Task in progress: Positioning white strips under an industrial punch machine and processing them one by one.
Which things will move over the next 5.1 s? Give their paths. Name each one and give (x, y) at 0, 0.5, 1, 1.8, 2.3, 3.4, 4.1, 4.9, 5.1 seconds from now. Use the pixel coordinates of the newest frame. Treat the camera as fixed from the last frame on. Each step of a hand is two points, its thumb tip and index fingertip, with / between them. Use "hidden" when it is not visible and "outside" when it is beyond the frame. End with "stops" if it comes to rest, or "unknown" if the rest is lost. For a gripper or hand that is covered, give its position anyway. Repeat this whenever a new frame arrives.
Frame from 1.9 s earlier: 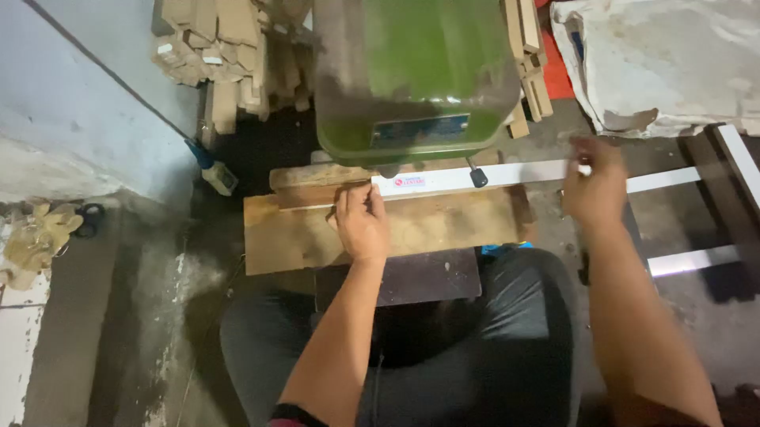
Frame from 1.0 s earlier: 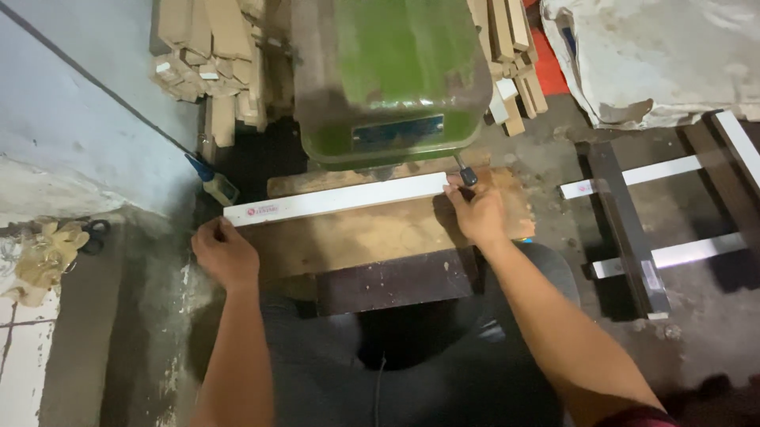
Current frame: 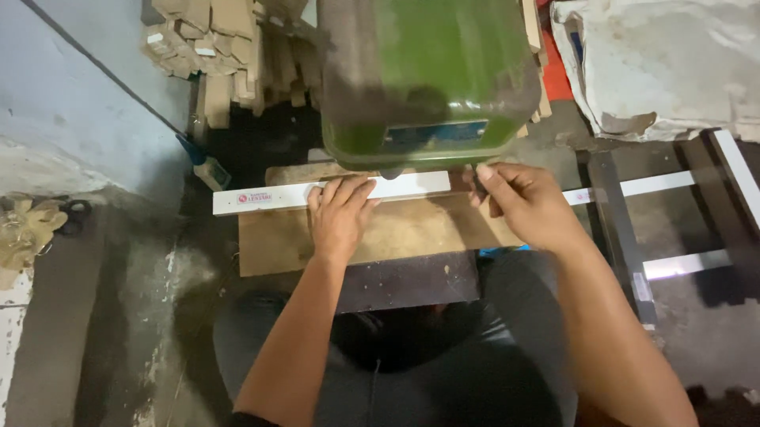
white strip with red logo: (331, 192) (329, 192) (328, 194) (329, 193) (331, 193) (295, 197) (278, 198) stops
machine feed lever with black knobs: (477, 180) (501, 157) (535, 125) (501, 161) (549, 96) (484, 179) (484, 179) (506, 162) (471, 181)
right hand: (476, 168)/(474, 206) (450, 49)/(449, 64) (522, 135)/(518, 102) (502, 176)/(502, 159) (533, 94)/(530, 85) (411, 195)/(413, 194) (443, 185)/(433, 184) (472, 121)/(464, 113) (503, 100)/(496, 65)

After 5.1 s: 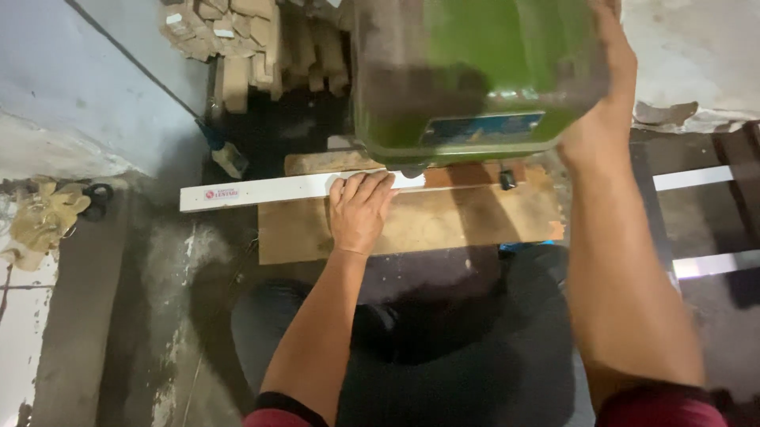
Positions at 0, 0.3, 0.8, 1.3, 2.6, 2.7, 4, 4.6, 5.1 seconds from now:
white strip with red logo: (303, 187) (302, 189) (303, 189) (304, 189) (343, 199) (385, 199) (460, 179) (475, 177) (367, 195)
machine feed lever with black knobs: (507, 178) (564, 149) (544, 155) (606, 98) (516, 170) (516, 170) (520, 168) (516, 173) (516, 173)
left hand: (398, 190)/(393, 177) (399, 190)/(392, 177) (401, 193)/(392, 178) (395, 189)/(395, 180) (248, 207)/(215, 213) (294, 214)/(258, 207) (396, 188)/(391, 171) (397, 184)/(394, 171) (269, 191)/(261, 178)
right hand: (550, 90)/(545, 51) (551, 165)/(559, 134) (547, 185)/(550, 153) (587, 106)/(595, 76) (464, 197)/(465, 192) (505, 198)/(503, 193) (497, 167)/(522, 183) (551, 178)/(530, 185) (478, 205)/(477, 187)

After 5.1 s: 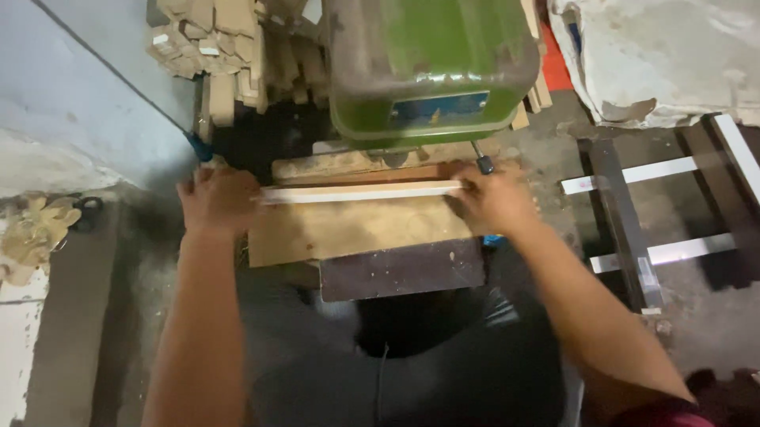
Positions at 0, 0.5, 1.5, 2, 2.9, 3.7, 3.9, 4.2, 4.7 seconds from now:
white strip with red logo: (350, 192) (314, 187) (319, 185) (318, 187) (357, 260) hidden hidden hidden hidden
left hand: (256, 193)/(248, 181) (383, 184)/(378, 166) (381, 182)/(379, 168) (382, 181)/(381, 167) (408, 298)/(437, 277) unknown
right hand: (454, 197)/(454, 181) (422, 183)/(427, 171) (472, 148)/(476, 146) (486, 159)/(469, 155) (586, 406)/(599, 328) unknown

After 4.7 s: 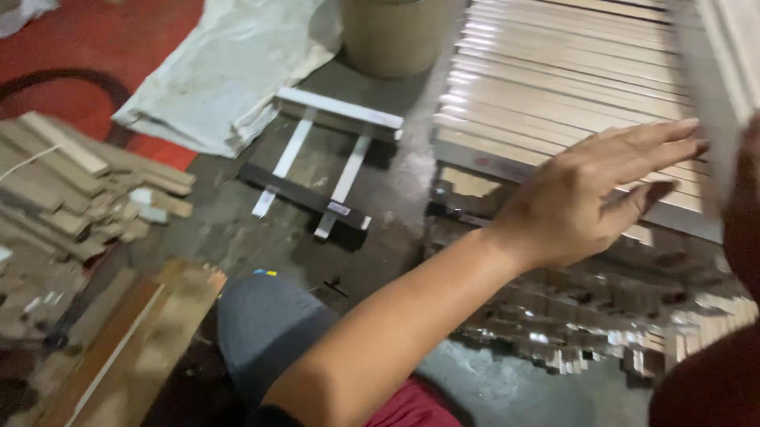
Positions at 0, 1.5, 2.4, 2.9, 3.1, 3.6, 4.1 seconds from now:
dark brown strip with sticker: (304, 197) (277, 182) (124, 374) (78, 385) (72, 395) (59, 396) (60, 404)
machine feed lever with black knobs: (52, 340) (52, 340) (52, 340) (52, 340) (52, 340) (52, 340) (80, 317)
left hand: (647, 191)/(686, 146) (291, 215)/(289, 215) outside outside outside outside outside/(37, 424)

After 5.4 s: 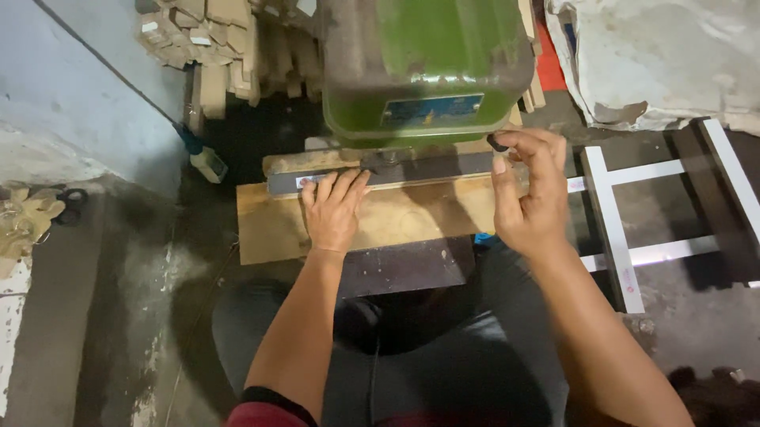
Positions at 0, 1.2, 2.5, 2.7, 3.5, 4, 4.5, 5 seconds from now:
dark brown strip with sticker: (384, 173) (383, 174) (432, 171) (435, 169) (448, 166) stops
machine feed lever with black knobs: (498, 141) (499, 130) (483, 164) (483, 164) (478, 162) (500, 151) (514, 132) (498, 140)
left hand: (367, 190)/(366, 174) (363, 191)/(369, 177) (322, 189)/(323, 186) (325, 186)/(324, 183) (372, 188)/(369, 174) (371, 189)/(370, 174) (372, 189)/(365, 173) (372, 187)/(363, 171)
right hand: (501, 159)/(499, 143) (497, 98)/(485, 80) (545, 168)/(539, 169) (543, 166)/(539, 167) (470, 165)/(469, 178) (463, 31)/(461, 30) (507, 144)/(513, 120) (499, 161)/(501, 143)

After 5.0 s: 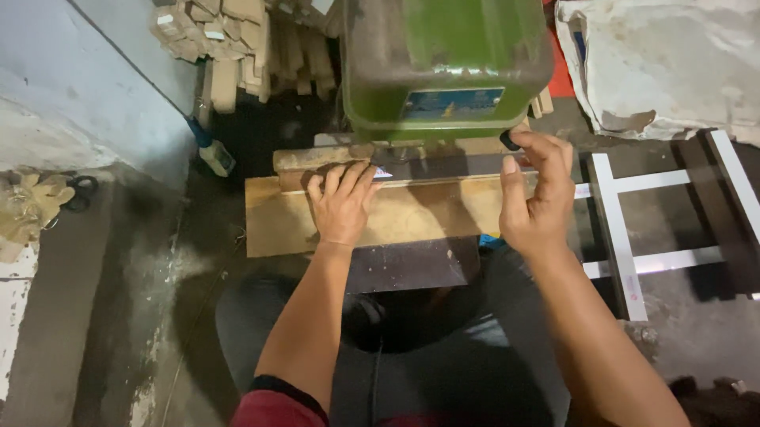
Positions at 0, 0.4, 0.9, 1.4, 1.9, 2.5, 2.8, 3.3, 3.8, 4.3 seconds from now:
dark brown strip with sticker: (457, 166) (460, 166) (462, 167) (446, 171) (477, 171) (484, 164) (489, 163) (482, 163) (479, 161) (486, 163)
machine feed lever with black knobs: (511, 140) (532, 124) (497, 157) (484, 168) (484, 168) (484, 168) (484, 168) (489, 157) (491, 164) (506, 141)
left hand: (382, 185)/(373, 169) (380, 186)/(376, 173) (374, 186)/(376, 172) (352, 185)/(342, 171) (362, 186)/(366, 188) (377, 173)/(379, 174) (378, 174)/(379, 175) stops
right hand: (512, 160)/(514, 142) (527, 130)/(529, 118) (512, 43)/(513, 21) (538, 161)/(523, 153) (581, 166)/(576, 166) (588, 161)/(585, 164) (597, 160)/(602, 159) (463, 153)/(468, 172) (497, 42)/(506, 10) (511, 159)/(514, 136)

